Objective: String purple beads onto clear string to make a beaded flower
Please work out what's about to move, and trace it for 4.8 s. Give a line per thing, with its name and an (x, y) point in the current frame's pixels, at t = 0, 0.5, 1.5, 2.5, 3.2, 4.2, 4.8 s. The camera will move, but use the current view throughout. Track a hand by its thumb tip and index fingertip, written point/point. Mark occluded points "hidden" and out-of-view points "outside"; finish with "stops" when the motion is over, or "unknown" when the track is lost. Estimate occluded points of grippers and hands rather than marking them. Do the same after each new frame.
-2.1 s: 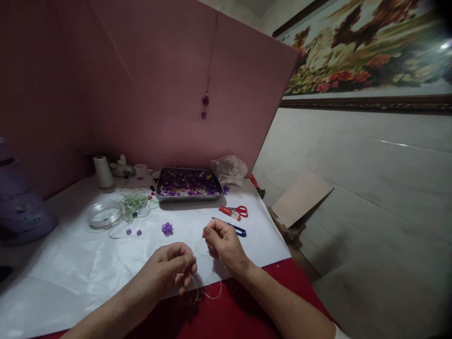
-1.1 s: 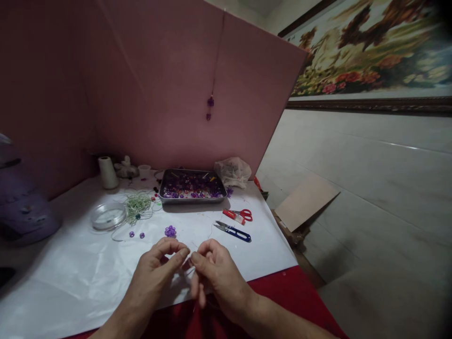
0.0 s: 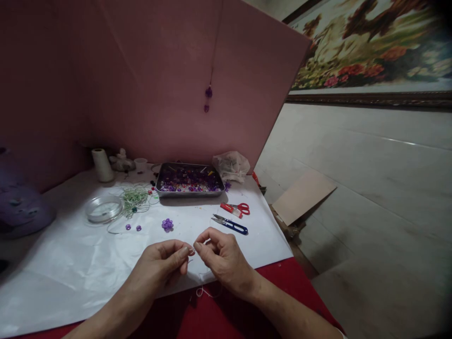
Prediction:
right hand: (197, 245)/(196, 252) (197, 247)/(197, 254) (195, 250)/(197, 255) (194, 251)/(192, 243) (200, 239)/(203, 249) (193, 247)/(191, 239) (198, 240)/(201, 247)

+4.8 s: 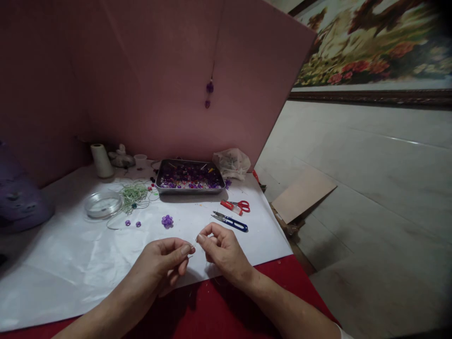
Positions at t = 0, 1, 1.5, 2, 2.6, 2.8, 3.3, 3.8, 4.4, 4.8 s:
thin clear beading string: (195, 250) (192, 251) (193, 252) (194, 251) (194, 249) (198, 254) (195, 252) (195, 260) (192, 257) (191, 257)
left hand: (197, 243)/(192, 256) (196, 248)/(190, 259) (196, 250)/(189, 259) (198, 247)/(189, 263) (196, 243)/(186, 260) (192, 240)/(185, 255) (188, 237)/(178, 256) (184, 234)/(175, 247) (194, 249)/(190, 258) (191, 246)/(189, 248)
right hand: (197, 237)/(201, 244) (197, 245)/(195, 254) (196, 245)/(195, 254) (196, 244)/(195, 253) (197, 240)/(192, 246) (208, 234)/(201, 236) (196, 266)/(199, 226) (224, 295)/(218, 306) (196, 241)/(194, 253) (191, 254)/(189, 264)

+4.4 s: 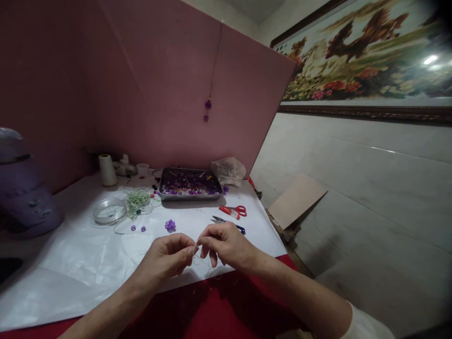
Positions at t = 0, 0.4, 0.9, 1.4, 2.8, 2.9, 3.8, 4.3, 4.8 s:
left hand: (199, 246)/(195, 255) (196, 244)/(194, 247) (200, 253)/(202, 254) (194, 241)/(191, 244) (198, 240)/(189, 255) (198, 240)/(189, 254) (200, 245)/(193, 255) (203, 250)/(195, 261) (202, 251)/(196, 261)
right hand: (200, 240)/(199, 250) (196, 252)/(194, 261) (197, 253)/(201, 258) (197, 236)/(194, 251) (200, 239)/(200, 247) (200, 245)/(200, 249) (204, 240)/(203, 246) (193, 239)/(198, 243) (196, 241)/(198, 244)

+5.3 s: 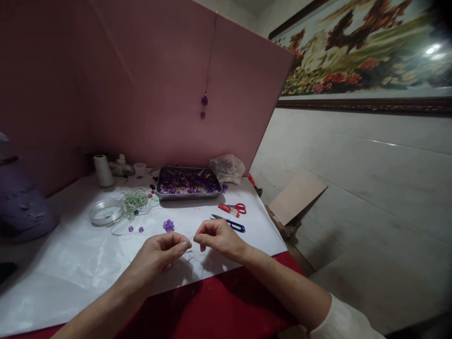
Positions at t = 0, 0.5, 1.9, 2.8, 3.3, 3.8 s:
thin clear beading string: (192, 250) (191, 248) (192, 246) (177, 252) (176, 252) (173, 252)
left hand: (192, 241)/(185, 251) (190, 241)/(183, 254) (194, 240)/(189, 250) (183, 230)/(185, 240) (182, 229)/(184, 241) (183, 229)/(184, 237)
right hand: (193, 239)/(196, 243) (191, 240)/(194, 245) (189, 227)/(188, 229) (188, 249)/(179, 255) (175, 258)/(169, 251) (182, 262)/(172, 249)

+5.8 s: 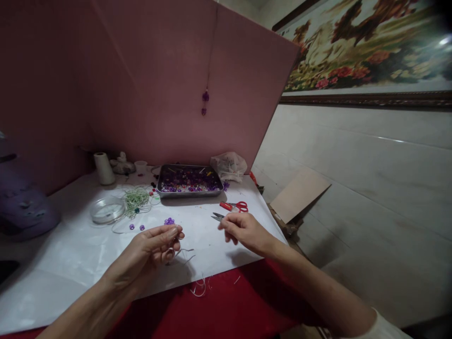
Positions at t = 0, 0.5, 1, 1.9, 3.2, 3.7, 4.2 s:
thin clear beading string: (188, 256) (185, 259) (184, 264) (195, 250) (194, 252) (192, 253) (197, 252)
left hand: (181, 233)/(182, 228) (182, 233)/(181, 229) (184, 233)/(183, 234) (190, 237)/(189, 242) (194, 246)/(193, 253) (195, 249)/(192, 255) (196, 255)/(194, 259)
right hand: (223, 223)/(220, 232) (186, 294)/(182, 301) (185, 303)/(191, 304) (208, 242)/(204, 245) (206, 248)/(197, 250) (202, 247)/(194, 237) (203, 245)/(191, 252)

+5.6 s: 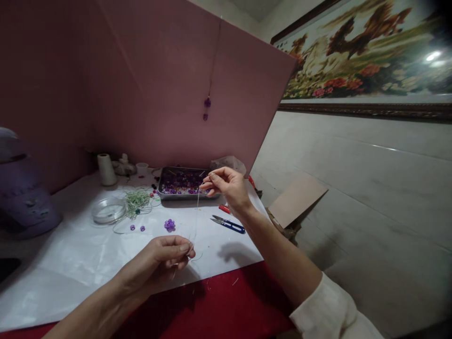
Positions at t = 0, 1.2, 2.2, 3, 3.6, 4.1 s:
thin clear beading string: (196, 231) (195, 251) (189, 249) stops
left hand: (195, 244)/(192, 254) (190, 240)/(190, 244) (189, 241)/(187, 244) (189, 241)/(187, 247) (189, 240)/(189, 247) (191, 243)/(188, 251)
right hand: (209, 172)/(209, 176) (214, 266)/(221, 269) (196, 252)/(192, 252) (193, 253)/(196, 251) (196, 257)/(187, 242) (194, 250)/(192, 249)

